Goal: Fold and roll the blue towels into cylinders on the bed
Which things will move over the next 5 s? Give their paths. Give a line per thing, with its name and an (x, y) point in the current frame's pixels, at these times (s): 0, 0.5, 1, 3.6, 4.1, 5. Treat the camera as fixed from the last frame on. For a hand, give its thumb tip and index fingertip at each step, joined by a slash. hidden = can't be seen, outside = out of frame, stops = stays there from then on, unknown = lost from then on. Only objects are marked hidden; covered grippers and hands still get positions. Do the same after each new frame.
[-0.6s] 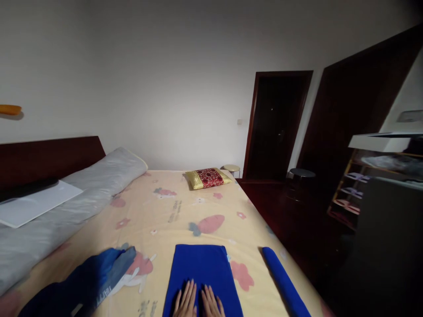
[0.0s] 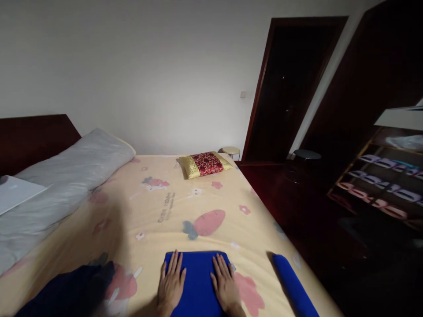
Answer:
blue towel: (198, 289) (198, 287) (197, 290) outside outside outside
left hand: (183, 270)/(183, 254) (183, 273)/(185, 257) outside/(193, 295) outside unknown
right hand: (210, 275)/(212, 258) (210, 275)/(214, 257) (206, 314)/(200, 295) outside outside outside

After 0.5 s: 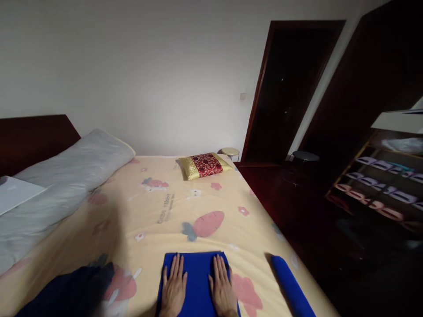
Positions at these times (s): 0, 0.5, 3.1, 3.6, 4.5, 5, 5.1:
blue towel: (197, 289) (196, 292) outside outside outside outside outside
left hand: (182, 275)/(184, 258) outside/(192, 296) outside unknown
right hand: (209, 276)/(213, 259) (205, 316)/(199, 297) outside outside outside outside outside

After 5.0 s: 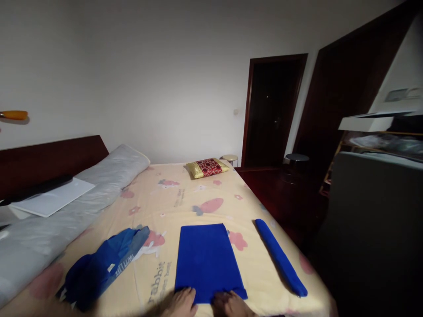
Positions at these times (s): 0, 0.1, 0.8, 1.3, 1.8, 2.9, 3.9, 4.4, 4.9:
left hand: (195, 308)/(196, 293) (191, 306)/(192, 295) (182, 311)/(190, 286) (190, 302)/(201, 293) (187, 298)/(201, 290) (181, 299)/(183, 295) (189, 306)/(200, 290) (183, 300)/(194, 284) (183, 299)/(190, 282)
right hand: outside/(213, 305) (225, 316)/(220, 305) (233, 303)/(224, 292) (235, 300)/(226, 286) (231, 305)/(218, 289) (239, 300)/(230, 285) (227, 309)/(219, 293) (234, 293)/(224, 284) (234, 291)/(226, 286)

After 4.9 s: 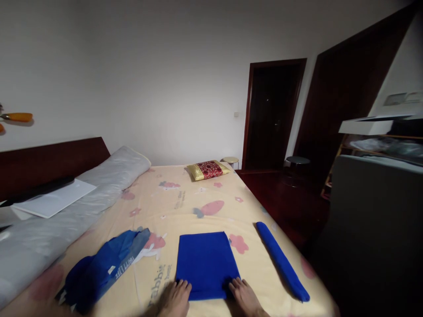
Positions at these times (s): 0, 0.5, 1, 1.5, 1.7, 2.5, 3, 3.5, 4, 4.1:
blue towel: (207, 266) (207, 272) stops
left hand: (184, 303)/(191, 286) (194, 313)/(204, 299) (186, 306)/(190, 298) (186, 303)/(187, 296) (187, 301)/(188, 294) (191, 307)/(204, 299) (188, 298)/(192, 285) (191, 295)/(194, 288) outside/(209, 293) (196, 313)/(205, 290)
right hand: (235, 295)/(227, 289) (228, 306)/(220, 298) (236, 303)/(229, 289) (235, 300)/(229, 284) (235, 299)/(230, 283) (231, 310)/(221, 295) (233, 303)/(225, 286) (230, 297)/(228, 284) (222, 314)/(216, 289) (223, 304)/(220, 285)

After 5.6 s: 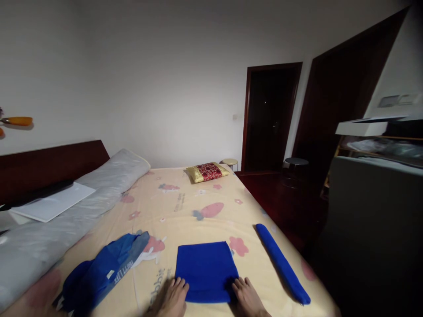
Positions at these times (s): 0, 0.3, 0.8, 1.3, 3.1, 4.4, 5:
blue towel: (206, 273) (206, 285) stops
left hand: (183, 304)/(188, 285) (182, 307)/(188, 298) outside/(211, 297) (184, 290)/(186, 290) (178, 292)/(173, 293) outside/(210, 295) outside/(197, 288)
right hand: (233, 299)/(231, 291) (237, 301)/(233, 295) outside/(213, 296) (224, 307)/(220, 286) (233, 313)/(225, 288) outside/(215, 292) (233, 312)/(224, 285)

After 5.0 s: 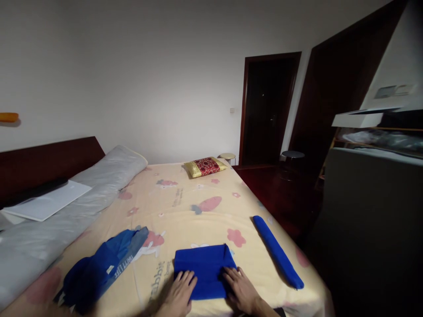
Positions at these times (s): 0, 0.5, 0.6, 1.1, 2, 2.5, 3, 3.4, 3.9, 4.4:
blue towel: (204, 272) (204, 271) (204, 273) (204, 278) (204, 276) (204, 276) (205, 275) (205, 283) (205, 279) (205, 279)
left hand: (187, 307)/(196, 278) (181, 301)/(193, 280) (182, 299)/(191, 278) (196, 301)/(203, 280) (188, 286)/(190, 274) (191, 297)/(196, 277) (180, 301)/(194, 279) (186, 300)/(191, 280) (184, 292)/(193, 273) (184, 301)/(188, 273)
right hand: (231, 299)/(222, 275) (229, 293)/(223, 285) (230, 296)/(224, 286) (224, 306)/(214, 281) (226, 284)/(227, 270) (226, 292)/(219, 273) (231, 288)/(221, 278) (230, 298)/(223, 283) (226, 290)/(218, 274) (235, 300)/(227, 271)

